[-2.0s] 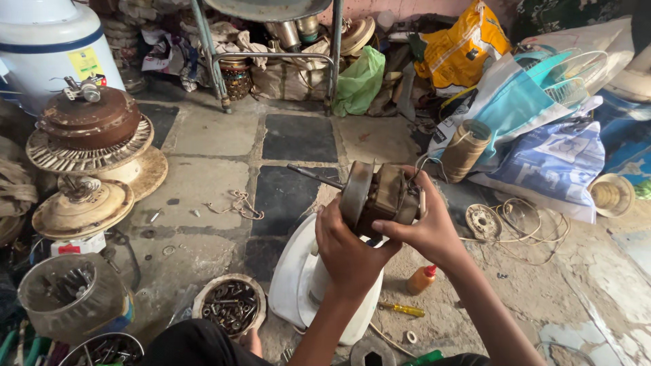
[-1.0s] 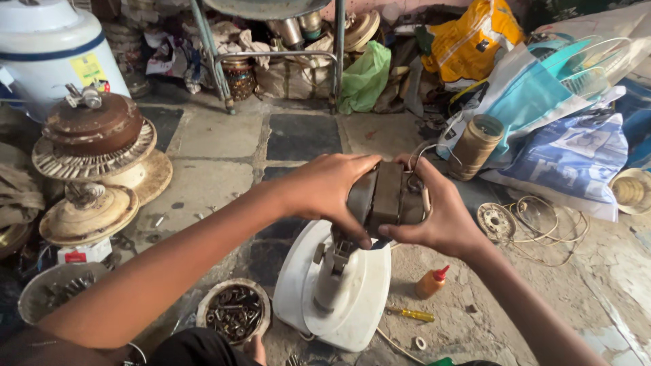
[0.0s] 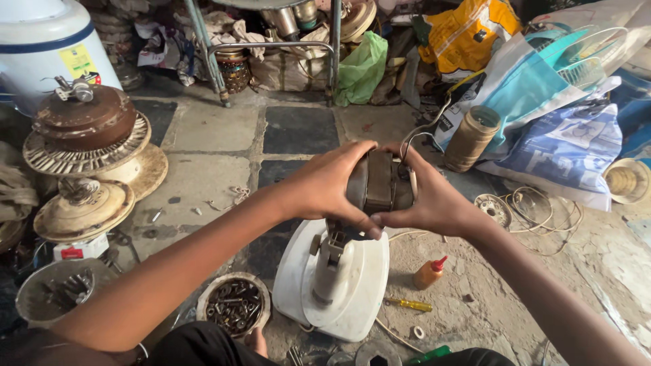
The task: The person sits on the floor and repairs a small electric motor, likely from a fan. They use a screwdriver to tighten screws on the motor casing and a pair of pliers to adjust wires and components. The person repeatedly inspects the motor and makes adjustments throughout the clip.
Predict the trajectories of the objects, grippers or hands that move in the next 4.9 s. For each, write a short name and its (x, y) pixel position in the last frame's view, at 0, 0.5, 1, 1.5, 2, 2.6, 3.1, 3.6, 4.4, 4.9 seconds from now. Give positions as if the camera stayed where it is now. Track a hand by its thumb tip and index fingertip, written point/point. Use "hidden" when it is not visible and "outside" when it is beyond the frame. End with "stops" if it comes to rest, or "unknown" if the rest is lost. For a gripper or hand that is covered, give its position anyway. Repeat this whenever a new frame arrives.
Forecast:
metal fan motor: (379, 187) (388, 192) (387, 189) (386, 188) (386, 188) (398, 188) (392, 190) stops
yellow-handled screwdriver: (410, 304) (410, 304) (410, 304) (410, 304) (410, 304) (410, 304) (414, 280) (459, 223) (434, 161) (435, 166)
left hand: (375, 240)/(372, 140) (402, 234)/(390, 139) (403, 223)/(386, 150) (401, 224)/(385, 154) (403, 222)/(386, 151) (415, 216)/(398, 150) (410, 222)/(387, 150) stops
right hand: (379, 224)/(379, 150) (418, 169)/(395, 141) (404, 200)/(410, 169) (402, 203)/(413, 175) (406, 202)/(412, 171) outside (417, 299)/(422, 290) (454, 239)/(449, 209) (444, 169)/(433, 160) (445, 177)/(432, 162)

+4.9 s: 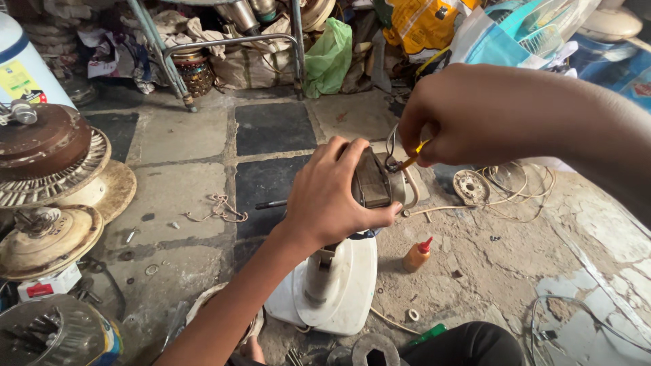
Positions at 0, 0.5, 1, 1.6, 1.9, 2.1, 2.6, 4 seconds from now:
metal fan motor: (372, 181) (372, 180) (373, 178) (363, 207) (358, 209) (368, 209) (359, 211) (355, 208)
yellow-handled screwdriver: (415, 155) (407, 187) (423, 209) (438, 213) (446, 218) (433, 220) (421, 210) (409, 204)
left hand: (394, 210)/(360, 142) (393, 209)/(358, 143) (397, 207)/(359, 140) (355, 237)/(389, 168) (337, 242)/(381, 182) (348, 244)/(393, 187) (342, 244)/(388, 190) (350, 227)/(375, 185)
right hand: (426, 163)/(411, 149) (430, 223)/(419, 199) (425, 223)/(420, 193) (458, 234)/(446, 206) (473, 225)/(444, 212) (474, 235)/(441, 221) (445, 211)/(426, 210) (462, 233)/(431, 207)

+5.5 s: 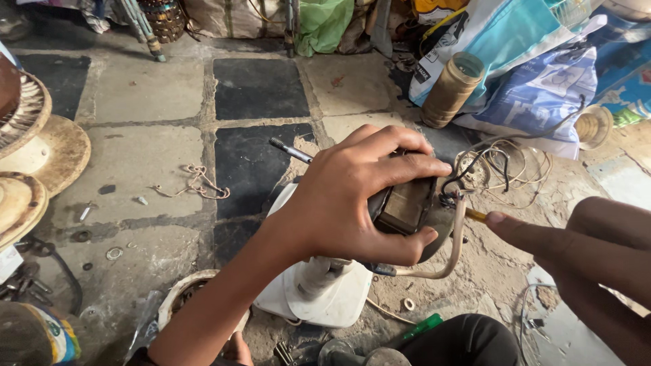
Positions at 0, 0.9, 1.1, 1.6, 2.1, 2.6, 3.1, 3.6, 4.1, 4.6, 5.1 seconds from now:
metal fan motor: (410, 208) (417, 199) (415, 194) (410, 207) (408, 206) (410, 206) (412, 207) (422, 212) (413, 207) (435, 253) (453, 257)
yellow-handled screwdriver: (478, 217) (499, 165) (491, 188) (476, 232) (489, 228) (486, 217) (476, 211) (478, 207) (488, 247) outside outside
left hand: (423, 240)/(444, 171) (430, 242)/(444, 171) (427, 232)/(445, 162) (425, 238)/(439, 172) (423, 241)/(438, 173) (424, 241)/(439, 174) (423, 245)/(441, 175) (429, 248)/(448, 181) (435, 228)/(437, 169) (451, 310)/(465, 200) (527, 235)/(460, 180)
right hand: (543, 265)/(502, 221) (491, 201)/(473, 177) (492, 221)/(470, 192) (502, 284)/(484, 233) (521, 256)/(495, 218) (517, 250)/(489, 212) (473, 223)/(484, 226) (484, 214)/(494, 206) (467, 277)/(466, 252) outside outside

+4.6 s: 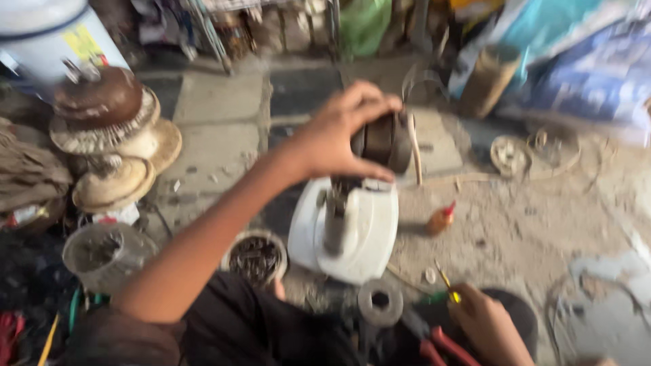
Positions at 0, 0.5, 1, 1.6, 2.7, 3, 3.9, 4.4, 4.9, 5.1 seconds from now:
metal fan motor: (378, 142) (372, 130) (368, 110) (361, 104) (362, 121) (361, 108) (348, 108) (350, 107) (343, 101) (350, 105)
yellow-handled screwdriver: (452, 292) (448, 316) (406, 259) stops
red-handled pliers: (432, 343) (432, 343) (481, 206) (471, 158) (425, 208) (407, 220) (410, 198) (424, 201) (441, 177) (439, 178)
left hand: (391, 184)/(401, 100) (395, 94)/(389, 82) (356, 7)/(386, 71) (350, 5)/(373, 51) (380, 78)/(379, 79) (374, 58)/(374, 67) (349, 51)/(360, 67) (346, 46)/(356, 62) (342, 22)/(353, 65) (351, 38)/(357, 81)
right hand: (447, 305)/(449, 291) (419, 316)/(439, 292) (498, 207)/(469, 180) (475, 164)/(438, 161) (431, 223)/(408, 208) (422, 230)/(395, 214) (430, 207)/(396, 192) (426, 212)/(387, 207) (438, 195)/(412, 187) (429, 203)/(422, 175)

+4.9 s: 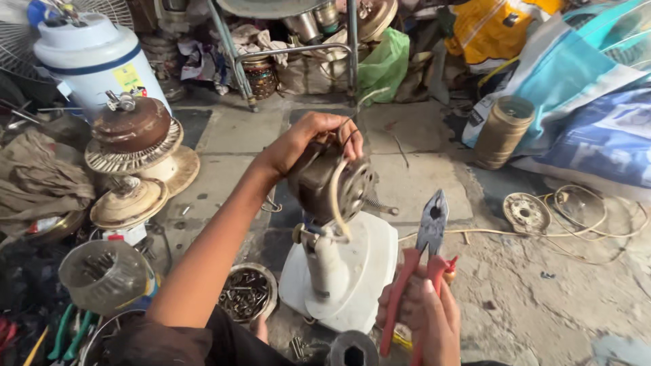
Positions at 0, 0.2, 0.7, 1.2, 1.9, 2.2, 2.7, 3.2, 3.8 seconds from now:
metal fan motor: (332, 183) (337, 187) (336, 184) (335, 187) (347, 184) (346, 179) (337, 171) (344, 167) (328, 175)
red-handled pliers: (424, 262) (421, 267) (407, 285) (418, 261) (428, 343) (426, 365) stops
left hand: (334, 121)/(344, 154) (340, 134)/(346, 167) (336, 134)/(338, 166) (335, 135)/(343, 168) (342, 138)/(347, 137) (335, 206)/(341, 134) (245, 156)/(285, 155) (287, 203)/(284, 166) (272, 186)/(301, 146)
right hand: (425, 280)/(403, 267) (414, 288)/(411, 256) (373, 289)/(372, 259) (383, 261)/(381, 242) (434, 350)/(444, 338) (356, 245)/(410, 163) (345, 209)/(360, 134) (395, 204)/(390, 142) (334, 217)/(379, 144)

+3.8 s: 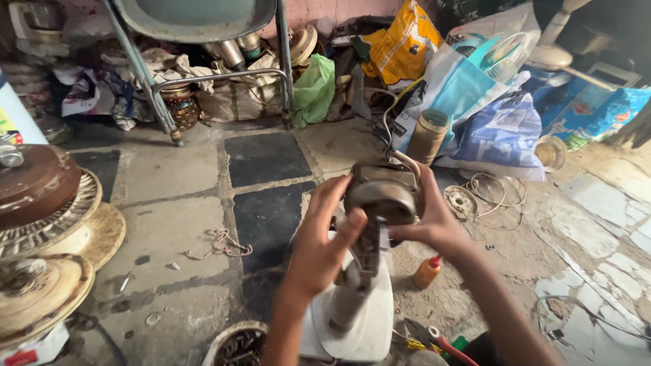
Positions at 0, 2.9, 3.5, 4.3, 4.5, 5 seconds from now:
metal fan motor: (384, 195) (391, 211) (397, 213) (407, 217) (409, 226) (409, 229)
left hand: (370, 218)/(348, 172) (381, 213)/(366, 210) unknown
right hand: (387, 234)/(407, 159) outside outside outside outside outside

